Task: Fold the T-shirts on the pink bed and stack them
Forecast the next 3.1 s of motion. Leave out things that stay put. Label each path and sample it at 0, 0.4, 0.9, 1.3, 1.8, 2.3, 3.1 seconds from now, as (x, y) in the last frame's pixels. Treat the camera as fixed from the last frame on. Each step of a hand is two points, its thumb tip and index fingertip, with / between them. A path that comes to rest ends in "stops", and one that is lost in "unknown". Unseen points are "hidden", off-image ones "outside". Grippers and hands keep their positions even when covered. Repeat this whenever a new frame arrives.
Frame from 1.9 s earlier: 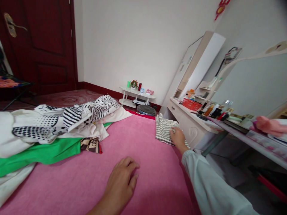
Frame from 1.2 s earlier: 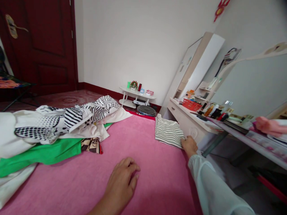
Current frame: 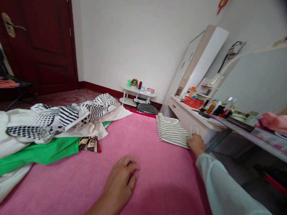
left hand: (136, 173)/(141, 172) (136, 173)/(141, 172) (135, 172)/(140, 172) (134, 175)/(139, 173) (132, 179)/(138, 176) stops

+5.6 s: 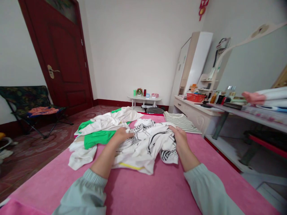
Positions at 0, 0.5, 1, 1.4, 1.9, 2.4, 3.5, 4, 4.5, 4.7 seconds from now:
black-and-white cartoon print T-shirt: (146, 145) (152, 134) (150, 139) (149, 139) (155, 138) (149, 140) (152, 134) (152, 140) (150, 134) (150, 134)
right hand: (169, 126)/(169, 126) (190, 115)/(190, 113) (167, 134)/(169, 134) (160, 134)/(165, 126) (198, 117)/(197, 115) (167, 142)/(168, 128) (172, 122)/(172, 120) (169, 129)/(167, 125) unknown

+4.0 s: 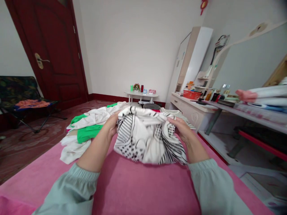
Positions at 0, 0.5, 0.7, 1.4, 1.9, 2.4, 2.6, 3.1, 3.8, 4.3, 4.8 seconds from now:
black-and-white cartoon print T-shirt: (147, 135) (146, 129) (146, 129) (146, 129) (147, 128) (146, 129) (146, 128) (147, 148) (151, 151) (151, 149) (157, 149)
left hand: (127, 116)/(127, 115) (134, 138)/(126, 142) (134, 146)/(129, 144) (135, 140)/(134, 138) (121, 118)/(115, 113) (130, 135)/(130, 126) (129, 134)/(129, 127) (110, 148)/(118, 144) (149, 144)/(147, 137) unknown

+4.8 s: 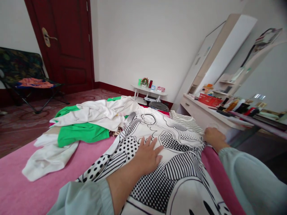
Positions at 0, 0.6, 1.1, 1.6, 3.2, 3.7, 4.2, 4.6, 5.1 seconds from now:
black-and-white cartoon print T-shirt: (161, 161) (158, 161) (160, 161) (161, 159) (152, 154) (154, 157) (156, 155) (156, 153) (157, 152)
right hand: (206, 131)/(205, 131) (168, 123)/(167, 121) (156, 133)/(158, 124) (179, 112)/(184, 109) (175, 133)/(177, 127) (185, 132)/(187, 128) (191, 133)/(193, 131) (194, 128)/(194, 124) (173, 133)/(174, 131)

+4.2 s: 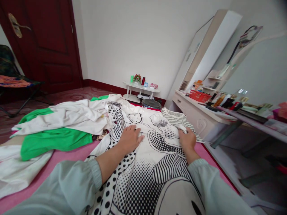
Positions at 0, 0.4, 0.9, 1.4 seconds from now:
right hand: (181, 130)/(183, 128) (185, 125)/(184, 121) (164, 131)/(165, 129) (170, 117)/(171, 116)

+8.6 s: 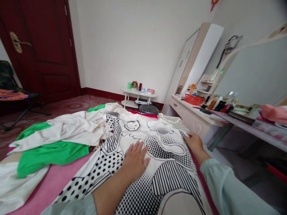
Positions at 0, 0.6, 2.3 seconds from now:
right hand: (184, 135)/(185, 135) (172, 139)/(173, 131) unknown

